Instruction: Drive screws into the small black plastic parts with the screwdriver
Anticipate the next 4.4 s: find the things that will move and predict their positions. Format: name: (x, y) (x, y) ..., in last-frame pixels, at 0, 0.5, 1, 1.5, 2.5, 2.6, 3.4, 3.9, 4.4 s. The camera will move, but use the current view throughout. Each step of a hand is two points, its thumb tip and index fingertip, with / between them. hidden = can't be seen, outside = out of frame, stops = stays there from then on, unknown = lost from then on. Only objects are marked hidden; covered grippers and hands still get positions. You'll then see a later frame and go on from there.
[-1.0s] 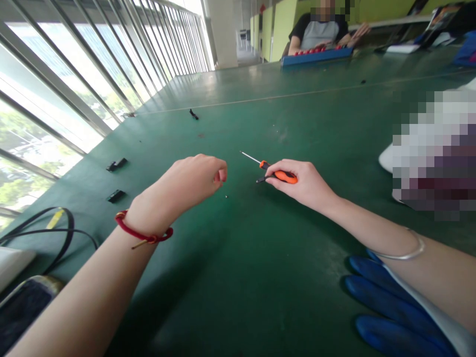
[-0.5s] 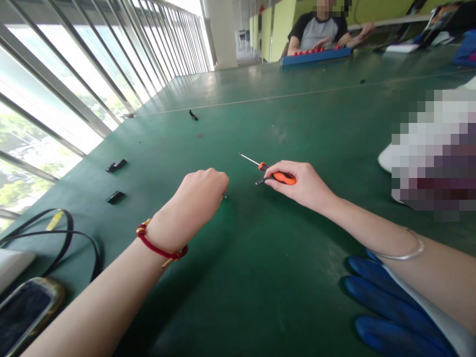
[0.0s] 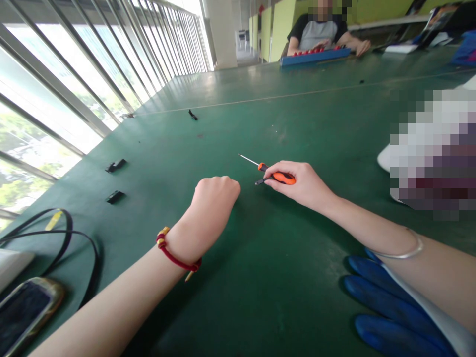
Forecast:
left hand: (221, 194)/(227, 204) (256, 178)/(257, 180) (262, 178)/(262, 180) (263, 177)/(260, 179) (266, 181)/(265, 178) (266, 182)/(266, 179) (260, 182)/(266, 178) (260, 181)/(266, 178) (259, 180)/(262, 180)

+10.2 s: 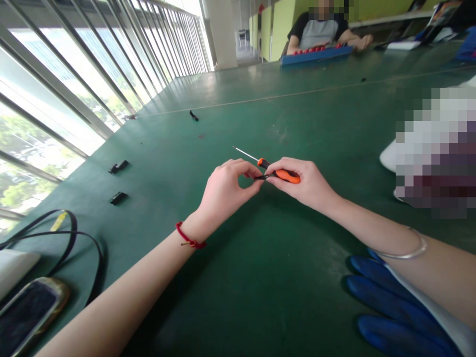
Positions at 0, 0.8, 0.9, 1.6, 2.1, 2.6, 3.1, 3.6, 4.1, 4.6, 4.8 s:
orange and black screwdriver: (278, 173) (278, 175) (278, 176) (276, 178) (276, 177) (275, 178) (276, 179) (275, 178) (295, 163) (314, 173) (322, 179)
small thin black plastic part: (260, 178) (262, 180) (262, 182) (106, 191) (112, 197) (114, 195) (114, 196) (124, 190) (264, 181) (260, 179) (259, 178)
small black plastic block: (119, 198) (119, 198) (119, 198) (119, 198) (119, 198) (118, 199) (118, 199) (115, 194) (253, 180) (249, 181) (248, 181)
left hand: (260, 182)/(260, 180) (262, 184)/(261, 181) (263, 185)/(261, 183) (112, 195)/(105, 194) (114, 200)/(108, 202) (120, 198)/(111, 199) (120, 199)/(112, 201) (133, 195)/(125, 193) (266, 187)/(266, 182) (262, 183)/(265, 180) (259, 182)/(262, 178)
right hand: (269, 181)/(266, 179) (269, 181)/(268, 186) (269, 182)/(268, 186) (269, 183)/(268, 187) (270, 183)/(268, 187) (270, 184)/(268, 188) (270, 185)/(268, 188) (269, 185)/(267, 186) (286, 170)/(284, 165) (300, 176)/(300, 176) (303, 180)/(303, 182)

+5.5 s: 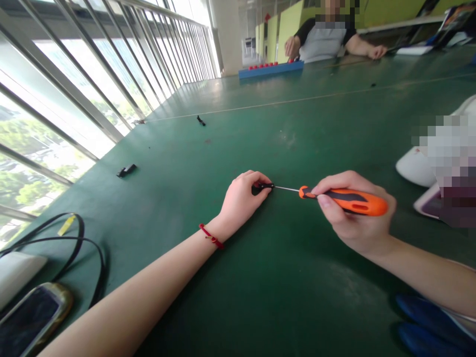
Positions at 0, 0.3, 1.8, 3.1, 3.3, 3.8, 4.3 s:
orange and black screwdriver: (336, 198) (335, 199) (336, 183) (338, 196) (340, 204) stops
right hand: (316, 197)/(317, 200) (315, 196)/(315, 199) (317, 193)/(335, 174) (316, 194)/(324, 183) (315, 193)/(328, 173) (315, 195)/(321, 183) (313, 193)/(317, 188)

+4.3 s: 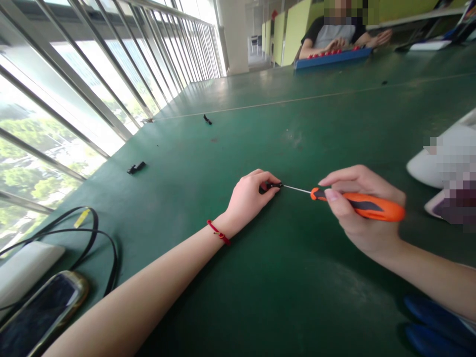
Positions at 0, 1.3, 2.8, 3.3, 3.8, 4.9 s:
orange and black screwdriver: (350, 202) (350, 203) hidden hidden (353, 209) (348, 213)

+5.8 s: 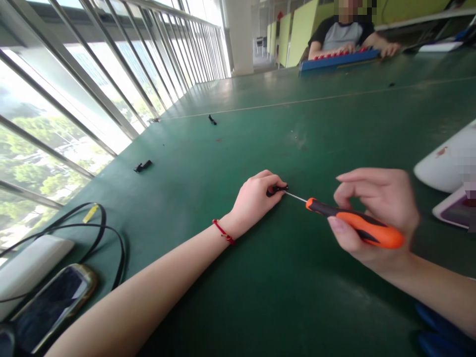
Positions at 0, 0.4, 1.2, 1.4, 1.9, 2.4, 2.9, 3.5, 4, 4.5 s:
orange and black screwdriver: (346, 219) (349, 207) (346, 215) (346, 219) (346, 217) (344, 216) (344, 215) (343, 221) (344, 218) (345, 206)
right hand: (324, 213)/(335, 190) (329, 212)/(352, 178) (325, 211)/(332, 185) (322, 214)/(346, 175) (321, 213)/(327, 191) (320, 214)/(322, 199) (324, 214)/(331, 197) (322, 218)/(337, 184) (321, 214)/(322, 196) (323, 209)/(334, 185)

